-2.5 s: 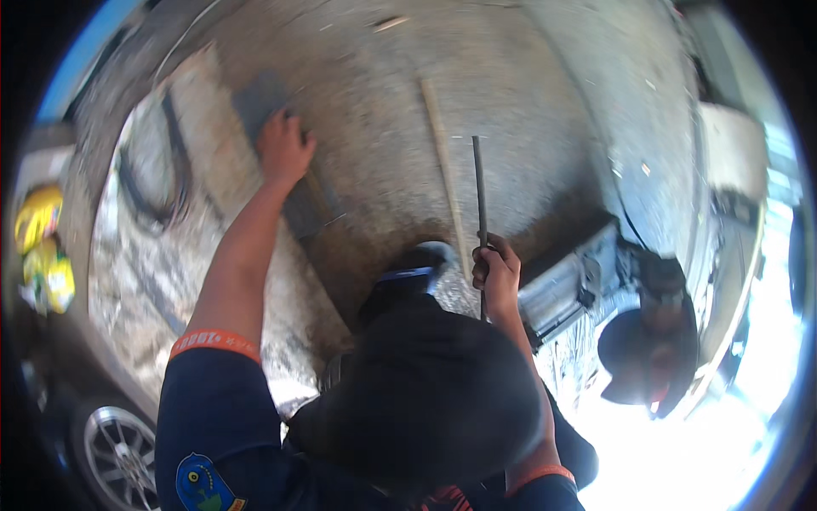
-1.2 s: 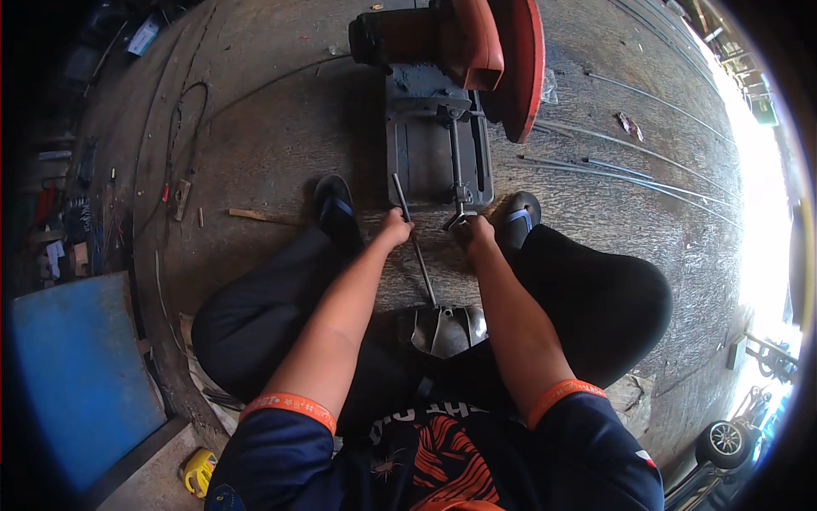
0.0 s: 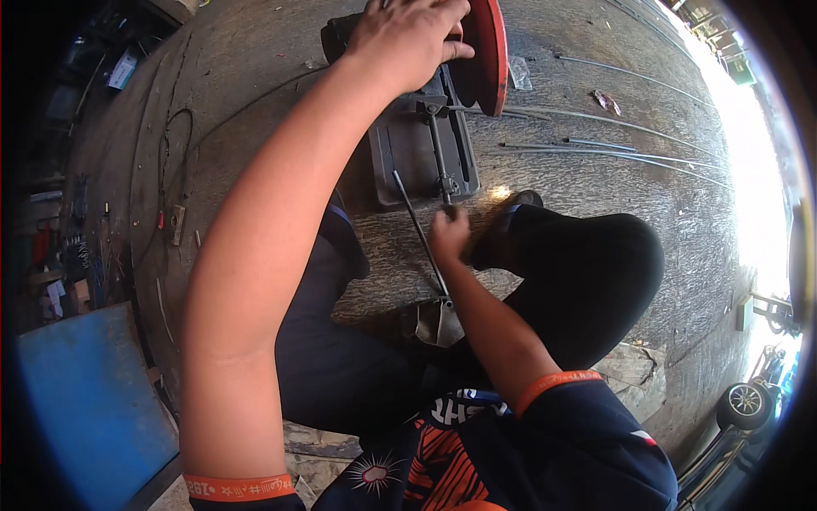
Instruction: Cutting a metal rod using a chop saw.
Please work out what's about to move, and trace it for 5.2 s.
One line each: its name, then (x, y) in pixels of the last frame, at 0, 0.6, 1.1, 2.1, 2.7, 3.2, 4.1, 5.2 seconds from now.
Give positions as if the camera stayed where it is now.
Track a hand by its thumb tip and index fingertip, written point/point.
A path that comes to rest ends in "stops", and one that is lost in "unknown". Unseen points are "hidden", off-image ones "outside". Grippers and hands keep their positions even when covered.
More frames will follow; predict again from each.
red chop saw with vise: (428, 100) (434, 83) (439, 80) (430, 85) (445, 84) (435, 81) (433, 82) (433, 71)
left hand: (461, 42)/(452, 11) outside outside outside outside outside outside outside
right hand: (439, 212)/(438, 211) (421, 232)/(426, 226) (472, 207)/(471, 212) (466, 209)/(460, 206) (463, 210)/(469, 217) (399, 255)/(413, 250) (441, 220)/(447, 220) (498, 162)/(499, 169)

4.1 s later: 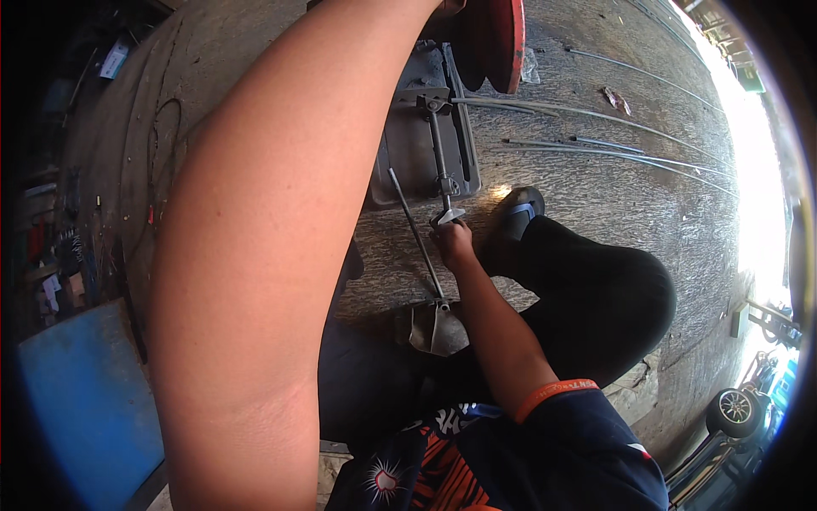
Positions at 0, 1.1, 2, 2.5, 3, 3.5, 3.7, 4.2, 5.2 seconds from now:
short metal rod: (416, 234) (416, 234) (416, 234) (416, 234) (416, 234) (416, 234) (416, 234) (416, 234) (408, 212)
long metal rod: (600, 116) (600, 116) (581, 83) (559, 62) (535, 85) (579, 103) (571, 92) outside outside
red chop saw with vise: (431, 74) (431, 67) (443, 26) (446, 32) (419, 36) (440, 32) (438, 42) (431, 55) (418, 50)
left hand: outside outside outside outside outside outside outside outside (389, 174)/(388, 171)
right hand: (438, 219)/(444, 218) (501, 158)/(501, 165) (532, 113)/(535, 111) (456, 121)/(456, 115) (470, 124)/(476, 124) (553, 114)/(549, 117) (530, 111)/(525, 117) (425, 179)/(433, 177) (416, 197)/(413, 192)

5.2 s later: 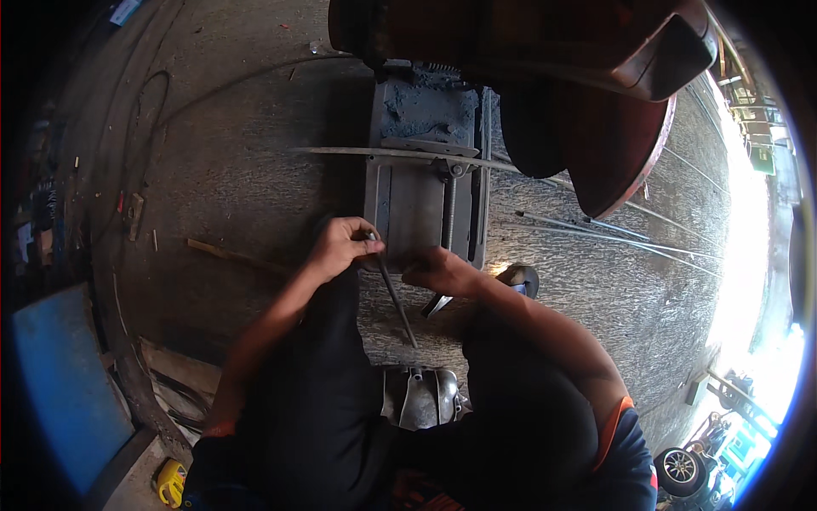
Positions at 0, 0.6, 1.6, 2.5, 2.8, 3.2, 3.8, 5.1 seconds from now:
short metal rod: (393, 291) (328, 202) (404, 158) (409, 155) (402, 157) stops
long metal rod: (551, 181) (551, 181) (507, 165) (501, 161) stops
left hand: (379, 244)/(378, 238) (235, 165)/(243, 160) (315, 154)/(315, 155) (316, 149)/(314, 152) (322, 149)/(321, 152) (318, 149)/(318, 151) stops
right hand: (406, 277)/(403, 266) (416, 248)/(407, 230) (515, 190)/(519, 183) (527, 176)/(531, 160) (527, 177)/(532, 160) (526, 181)/(530, 162) (518, 183)/(518, 163) (515, 181)/(516, 172)

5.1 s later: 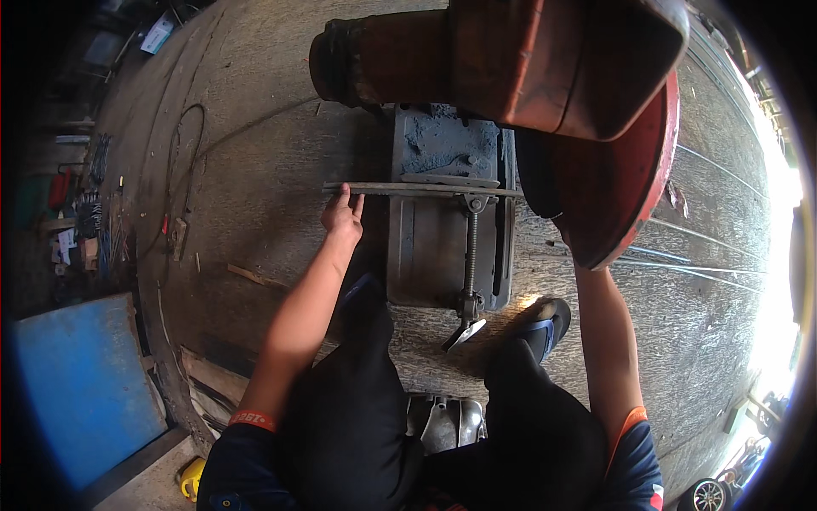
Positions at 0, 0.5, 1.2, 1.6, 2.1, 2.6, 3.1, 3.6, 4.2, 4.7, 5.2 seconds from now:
short metal rod: (424, 193) (416, 191) (413, 189) (409, 189) stops
long metal rod: (513, 193) (627, 220) (627, 220) (627, 220) (627, 220) (627, 220) (627, 220) (627, 220) (627, 220) (627, 220) (611, 213)
right hand: (549, 207)/(551, 197) (579, 234)/(580, 228) (538, 276)/(537, 270) (538, 274)/(536, 271) (516, 294)/(516, 281) (513, 295)/(509, 284) (510, 296)/(502, 282) (514, 292)/(508, 287) (516, 291)/(509, 289) (508, 230)/(512, 206) (500, 227)/(499, 205)

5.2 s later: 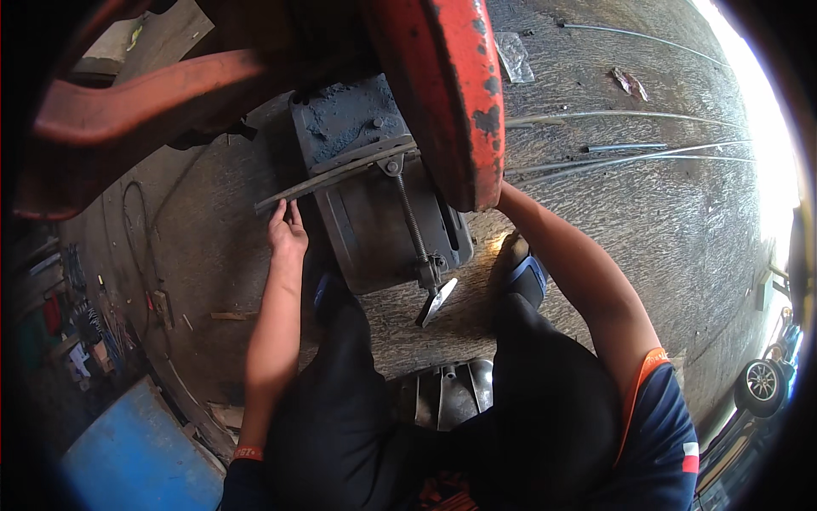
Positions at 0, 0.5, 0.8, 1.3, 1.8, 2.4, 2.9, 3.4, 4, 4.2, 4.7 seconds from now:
long metal rod: (530, 119) (530, 119) (531, 120) (531, 119) (532, 120) (529, 118) (575, 115) (566, 116) (571, 114) (593, 115) (582, 114)
right hand: (439, 177)/(434, 155) (439, 174)/(430, 152) (435, 174)/(428, 152) (442, 170)/(436, 152) (437, 174)/(429, 155) (441, 183)/(433, 153) (455, 152)/(460, 142) (466, 143)/(469, 135) (496, 118)/(487, 124) stops

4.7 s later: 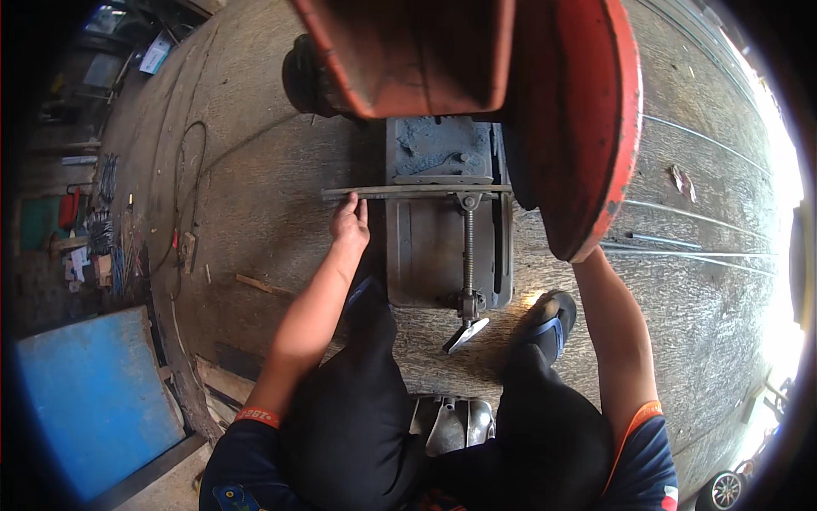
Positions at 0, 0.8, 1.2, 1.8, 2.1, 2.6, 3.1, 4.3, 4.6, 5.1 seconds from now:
long metal rod: (633, 202) (647, 203) (638, 201) (650, 203) (643, 203) (624, 265) stops
red chop saw with vise: (456, 132) (456, 132) (456, 132) (456, 132) (456, 132) (456, 132) (435, 123) (448, 237) (438, 251) (436, 258)
left hand: (352, 194)/(348, 193) (348, 194)/(345, 194) (347, 195)/(345, 195) (349, 194)/(347, 194) (350, 194)/(347, 194) (347, 194)/(343, 194) (361, 192)/(358, 191) (357, 189)/(358, 186) (358, 186)/(362, 184) (344, 181)/(355, 177)
right hand: (555, 183)/(546, 190) (552, 192)/(546, 198) (553, 183)/(547, 191) (568, 210)/(559, 211) (557, 192)/(549, 192) (566, 187)/(545, 174) outside (551, 242)/(581, 184) (552, 253)/(592, 202) (536, 256)/(572, 211)

